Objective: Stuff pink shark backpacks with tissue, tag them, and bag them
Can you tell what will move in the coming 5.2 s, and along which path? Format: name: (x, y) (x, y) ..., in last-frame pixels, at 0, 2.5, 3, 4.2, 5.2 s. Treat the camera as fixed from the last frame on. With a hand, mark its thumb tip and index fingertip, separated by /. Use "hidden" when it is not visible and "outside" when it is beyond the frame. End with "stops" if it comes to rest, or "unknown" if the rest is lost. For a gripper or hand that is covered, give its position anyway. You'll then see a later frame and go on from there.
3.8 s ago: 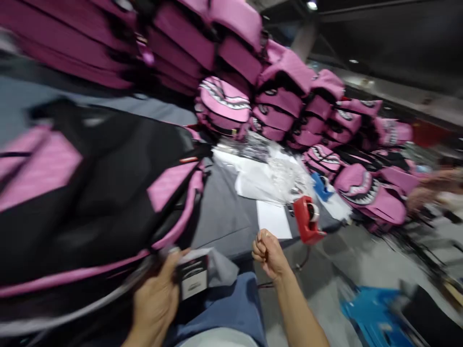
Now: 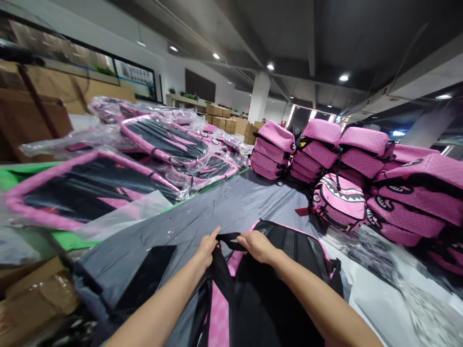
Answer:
pink and black backpack: (271, 294) (276, 324) (271, 300) outside (266, 307)
right hand: (238, 239)/(237, 242) (299, 238)/(304, 229) (292, 240)/(294, 229) (291, 271)/(297, 265) (301, 250)/(298, 242)

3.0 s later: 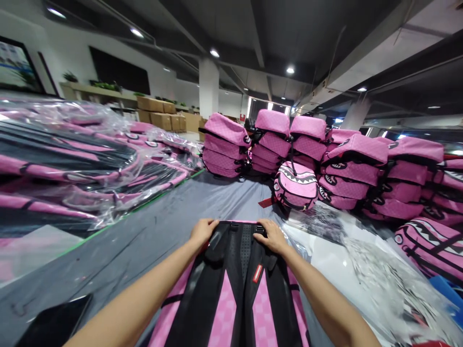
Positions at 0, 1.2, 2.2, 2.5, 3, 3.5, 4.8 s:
pink and black backpack: (235, 304) outside (234, 311) (235, 300) (232, 299) (235, 307) (238, 332)
left hand: (216, 219)/(215, 226) (236, 268)/(231, 263) (253, 264)/(254, 244) (253, 247)/(251, 234) (255, 303)/(254, 305) (249, 324)/(255, 316) (259, 278)/(261, 260)
right hand: (253, 234)/(254, 222) (255, 265)/(261, 257) (266, 240)/(263, 233) (261, 237)/(257, 226) (234, 291)/(234, 273) (235, 313)/(229, 306) (264, 264)/(262, 257)

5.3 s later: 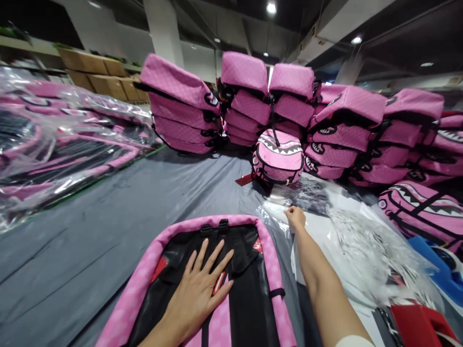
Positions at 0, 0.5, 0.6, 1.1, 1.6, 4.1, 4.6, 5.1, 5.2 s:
pink and black backpack: (206, 308) (206, 316) (205, 317) (191, 342) (191, 342) hidden hidden (203, 268) (203, 268)
clear plastic bag: (300, 204) (303, 202) (294, 206) (225, 296) outside hidden hidden (178, 331) (175, 335)
left hand: (227, 280)/(232, 253) (229, 279)/(233, 252) (230, 278)/(233, 251) (183, 312)/(194, 299) outside unknown
right hand: (285, 212)/(286, 214) (312, 188)/(312, 191) (300, 192)/(300, 195) (201, 305)/(204, 306) (239, 277)/(248, 293) unknown

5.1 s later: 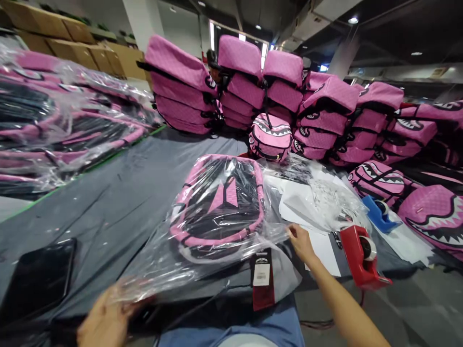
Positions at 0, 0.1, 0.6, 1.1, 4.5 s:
clear plastic bag: (213, 222) (212, 223) (212, 223) (212, 223) (222, 229)
right hand: (285, 227)/(284, 231) (284, 237)/(282, 243) (266, 260)/(273, 259) (270, 269)/(274, 276) (298, 253)/(299, 263)

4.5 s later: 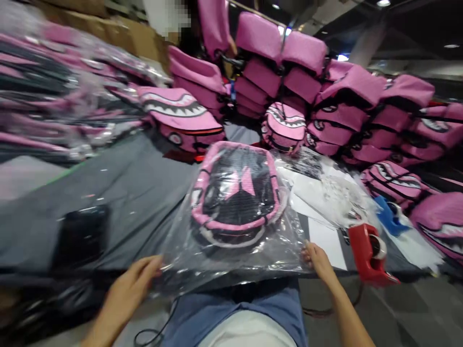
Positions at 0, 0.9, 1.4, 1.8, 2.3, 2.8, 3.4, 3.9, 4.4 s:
clear plastic bag: (235, 214) (236, 204) (238, 203) (235, 203) (238, 201) stops
right hand: (307, 243)/(306, 253) (311, 239)/(311, 248) (305, 227)/(302, 238) (307, 226)/(303, 236) (309, 224)/(304, 234) (306, 223)/(306, 234) (394, 273)/(396, 282) (386, 267)/(389, 275) (386, 282)/(388, 298)

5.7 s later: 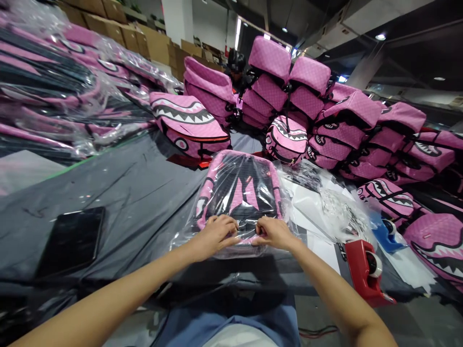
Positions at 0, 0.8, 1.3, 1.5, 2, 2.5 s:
strip of clear tape: hidden hidden hidden hidden (304, 254) (218, 224)
left hand: (237, 237)/(231, 240) (210, 227)/(203, 234) stops
right hand: (251, 245)/(258, 236) (369, 265)/(372, 267) unknown

